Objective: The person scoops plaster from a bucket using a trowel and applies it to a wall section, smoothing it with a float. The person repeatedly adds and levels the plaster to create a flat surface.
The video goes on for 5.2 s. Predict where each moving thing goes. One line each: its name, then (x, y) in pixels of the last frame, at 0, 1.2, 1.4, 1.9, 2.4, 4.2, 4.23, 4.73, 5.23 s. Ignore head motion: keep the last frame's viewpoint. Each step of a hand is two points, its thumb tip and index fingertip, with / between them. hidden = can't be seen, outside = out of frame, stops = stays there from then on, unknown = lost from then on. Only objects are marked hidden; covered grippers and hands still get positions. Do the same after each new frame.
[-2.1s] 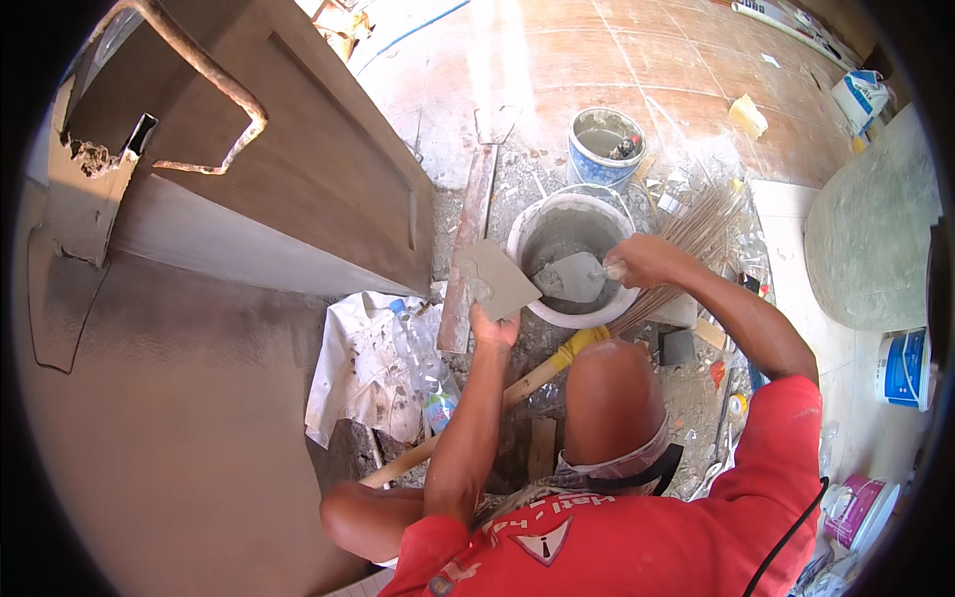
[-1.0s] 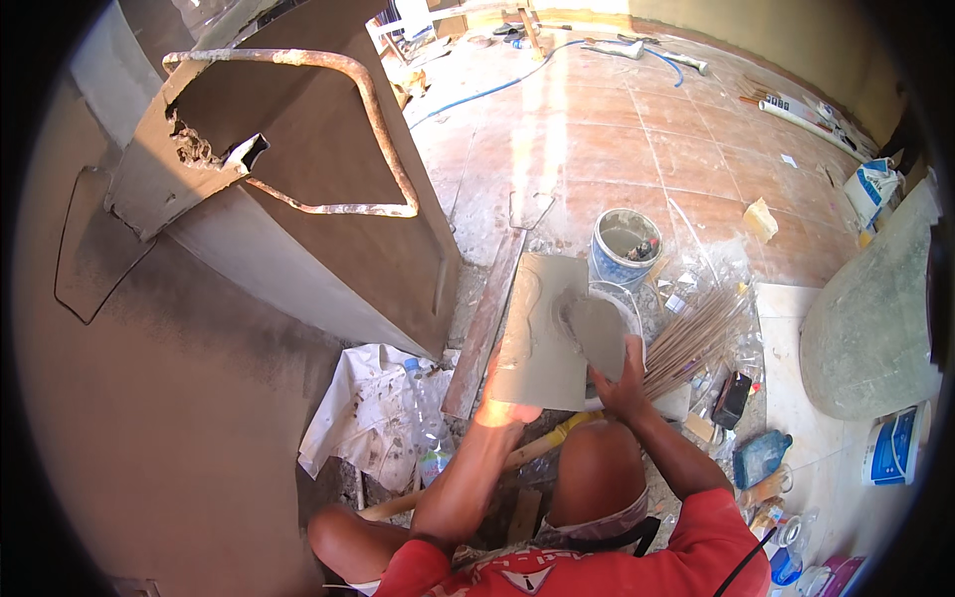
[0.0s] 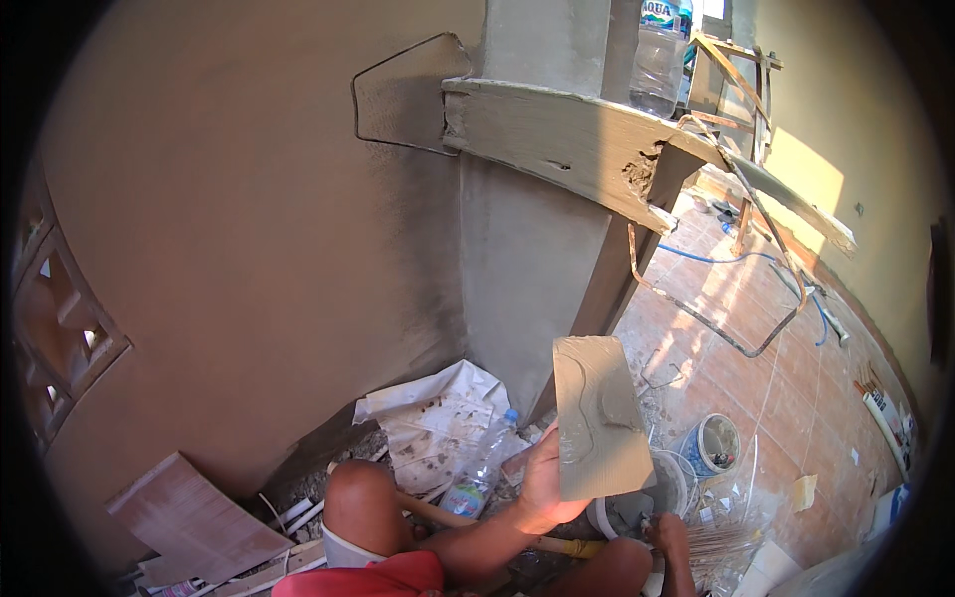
rectangular plastering float: (600, 418) (559, 398) (550, 395) (526, 388) (532, 415) (483, 350) stops
pointed trowel with wooden handle: (633, 515) (625, 405) (621, 404) (601, 408) (601, 355) (506, 80) (509, 79) (466, 102) (479, 88)
left hand: (565, 426)/(595, 410) (534, 395)/(555, 370) (526, 395)/(545, 362) (493, 394)/(511, 355) (499, 400)/(525, 358) (459, 354)/(472, 332) (459, 353)/(472, 331) (469, 356)/(483, 335) (461, 356)/(478, 337)
right hand: (645, 531)/(651, 524) (669, 486)/(671, 448) (660, 478)/(658, 442) (639, 448)/(633, 432) (630, 399)/(630, 383) (545, 67)/(570, 55) (552, 63)/(576, 52) (502, 77)/(517, 70) (503, 68)/(520, 54)

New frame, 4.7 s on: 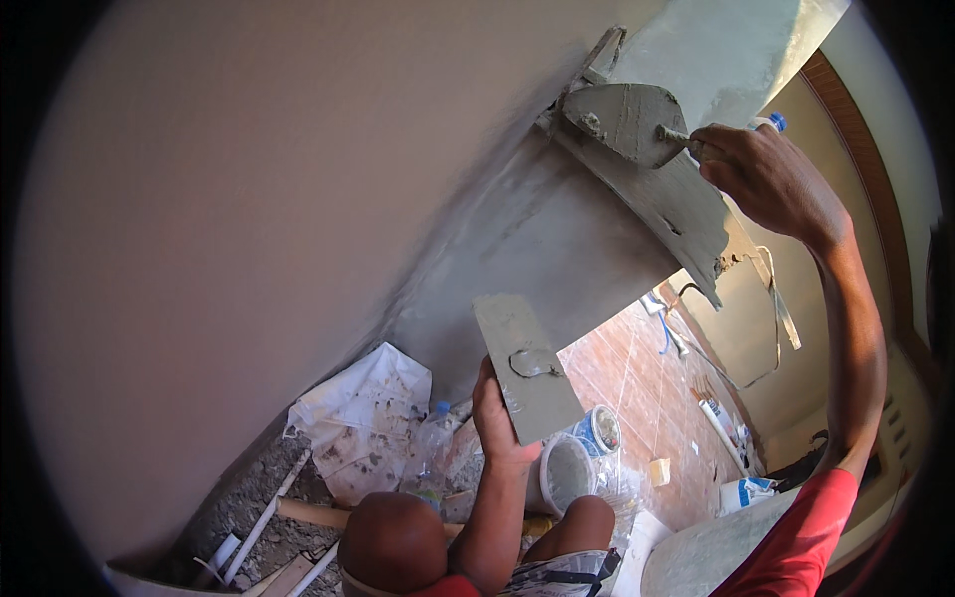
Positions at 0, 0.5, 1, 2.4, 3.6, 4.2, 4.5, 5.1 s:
rectangular plastering float: (528, 367) (523, 366) (499, 361) (512, 362) (535, 371) (532, 384) (546, 386) (534, 383)
pointed trowel with wooden handle: (633, 122) (630, 107) (663, 100) (642, 96) (662, 270) (613, 404) (637, 361) (610, 449)
left hand: (494, 369)/(509, 345) (484, 369)/(506, 348) (466, 365)/(479, 343) (480, 365)/(494, 341) (502, 372)/(531, 352) (498, 380)/(533, 363) (513, 385)/(543, 367) (506, 384)/(522, 356)
right hand: (715, 159)/(708, 149) (690, 130)/(690, 119) (740, 134)/(732, 122) (708, 115)/(700, 106) (741, 338)/(721, 329) (677, 426)/(663, 420) (625, 426)/(641, 407) (613, 473)/(627, 455)

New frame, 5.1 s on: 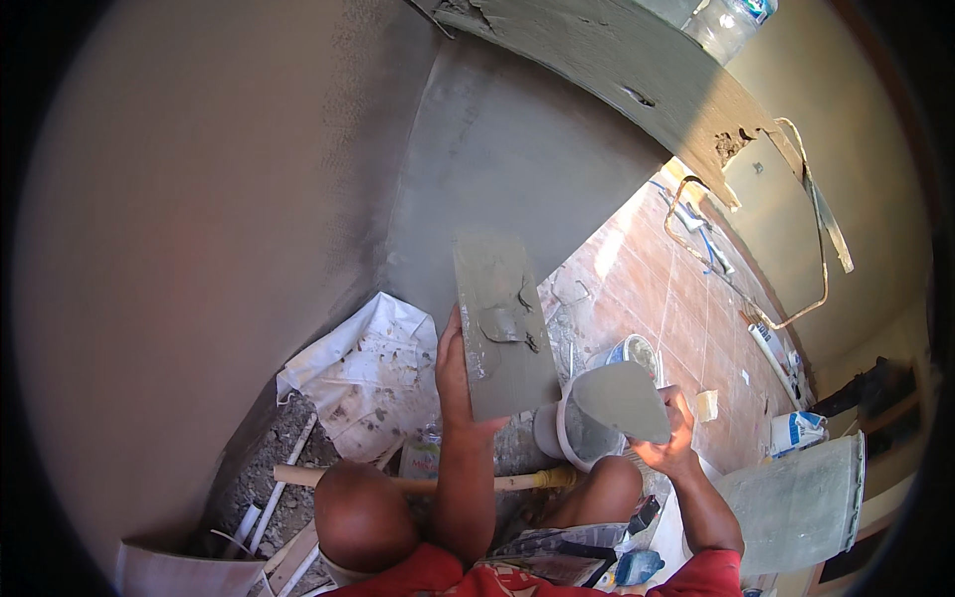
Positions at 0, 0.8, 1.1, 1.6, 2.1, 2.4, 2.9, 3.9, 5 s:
rectangular plastering float: (503, 325) (607, 409) (563, 387) (381, 322) (373, 321) (382, 320) (386, 322) (403, 322) (394, 323)
pointed trowel with wooden handle: (622, 400) (629, 375) (708, 288) outside (516, 4) (528, 17) (560, 55) (543, 92) (514, 53)
left hand: (466, 329)/(487, 294) (577, 410)/(583, 335) (534, 393)/(550, 320) (331, 342)/(361, 285) (329, 340)/(356, 285) (332, 334)/(366, 283) (333, 332)/(369, 285) (342, 333)/(384, 289) (342, 346)/(365, 298)
right hand: (626, 429)/(642, 409) (602, 375)/(617, 354) (638, 305)/(675, 279) (483, 111)/(514, 97) (487, 91)/(505, 88) (516, 106)/(522, 104) (535, 175)/(546, 162) (553, 193)/(560, 191) (502, 141)/(513, 144)

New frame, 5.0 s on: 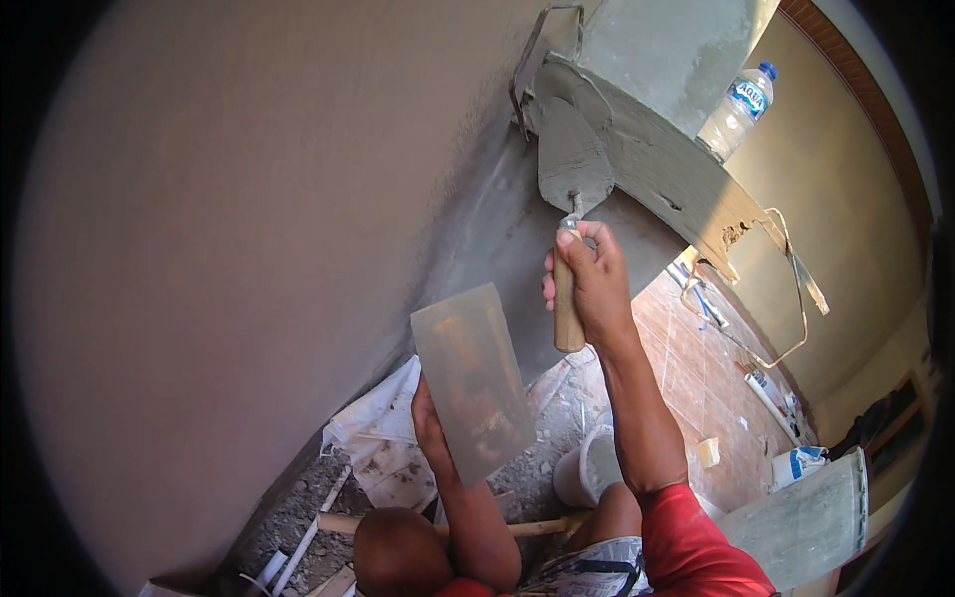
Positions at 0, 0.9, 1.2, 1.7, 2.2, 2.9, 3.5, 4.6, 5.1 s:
rectangular plastering float: (473, 382) (462, 387) (465, 388) (473, 386) (458, 380) (454, 381) (460, 381) stops
pointed trowel with wooden handle: (573, 160) (619, 151) (657, 187) (678, 230) (582, 125) (666, 172) (581, 126) (633, 206) (581, 134)
left hand: (426, 402)/(445, 361) (419, 411)/(430, 365) (421, 408)/(435, 367) (437, 401)/(450, 356) (423, 397)/(428, 354) (417, 394)/(430, 358) (406, 395)/(430, 363) (422, 396)/(445, 361) (428, 398)/(443, 362)
right hand: (564, 235)/(565, 234) (576, 217)/(579, 216) (628, 261)/(624, 256) (627, 317)/(637, 305) (557, 198)/(559, 200) (629, 239)/(630, 239) (590, 196)/(588, 203) (611, 292)/(615, 284) (539, 202)/(549, 201)

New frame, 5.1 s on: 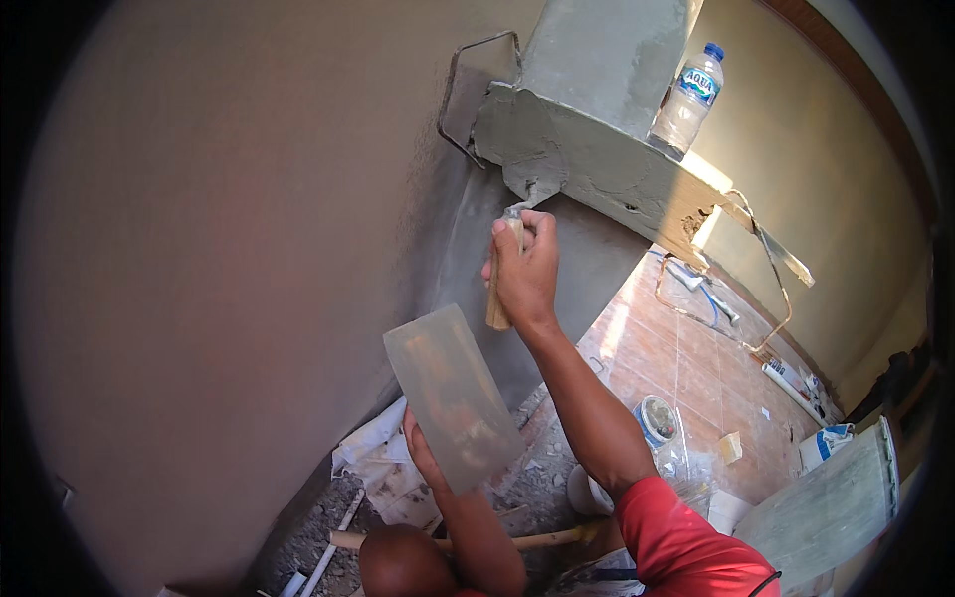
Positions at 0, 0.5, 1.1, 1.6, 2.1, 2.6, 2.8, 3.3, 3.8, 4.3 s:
rectangular plastering float: (452, 398) (455, 400) (516, 393) (508, 394) (534, 395) (561, 413) (551, 410) (534, 408) (507, 413) (493, 411)
pointed trowel with wooden handle: (531, 154) (659, 215) (589, 339) (603, 419) (600, 460) (709, 291) (690, 209) (720, 187) (631, 211) (697, 271)
left hand: (417, 413)/(430, 380) (420, 414)/(435, 380) (484, 406)/(509, 379) (477, 403)/(499, 375) (502, 404)/(506, 372) (537, 410)/(536, 366) (518, 402)/(523, 362) (498, 401)/(508, 358) (468, 414)/(489, 383) (450, 423)/(466, 383)
right hand: (499, 223)/(512, 221) (626, 291)/(630, 285) (664, 387)/(629, 392) (671, 436)/(658, 434) (630, 463)/(642, 448) (684, 362)/(712, 339) (710, 313)/(717, 300) (759, 261)/(763, 264) (609, 307)/(614, 291) (652, 357)/(654, 341)

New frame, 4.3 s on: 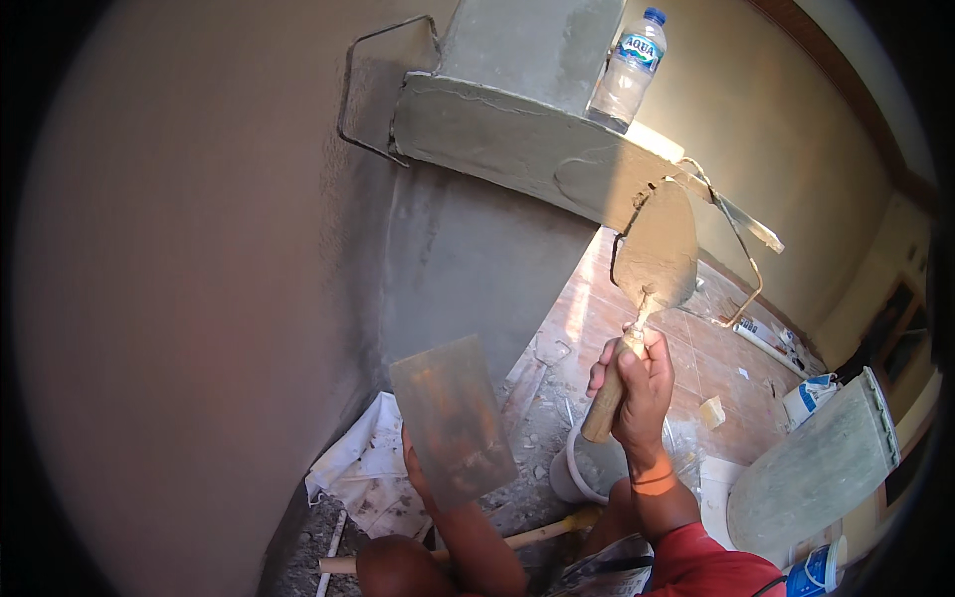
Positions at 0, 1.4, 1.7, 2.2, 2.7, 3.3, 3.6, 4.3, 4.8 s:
rectangular plastering float: (454, 422) (438, 398) (481, 397) (510, 405) (541, 410) (582, 438) (605, 453) (553, 424) (557, 426)
pointed trowel with wooden handle: (657, 251) (601, 340) (589, 365) (566, 420) (653, 412) (632, 481) (663, 451) (691, 190) (680, 177)
left hand: (412, 440)/(422, 397) (410, 405)/(416, 381) (448, 417)/(463, 389) (484, 419)/(499, 395) (516, 415)/(524, 397) (563, 428)/(558, 405) (583, 452)/(577, 417) (524, 414)/(522, 390) (528, 424)/(528, 393)
right hand: (616, 348)/(617, 330) (595, 441)/(598, 415) (632, 426)/(604, 428) (633, 425)/(620, 438) (683, 458)/(684, 444) (658, 473)/(659, 456) (686, 436)/(693, 419) (768, 226)/(781, 243) (753, 198)/(780, 219)

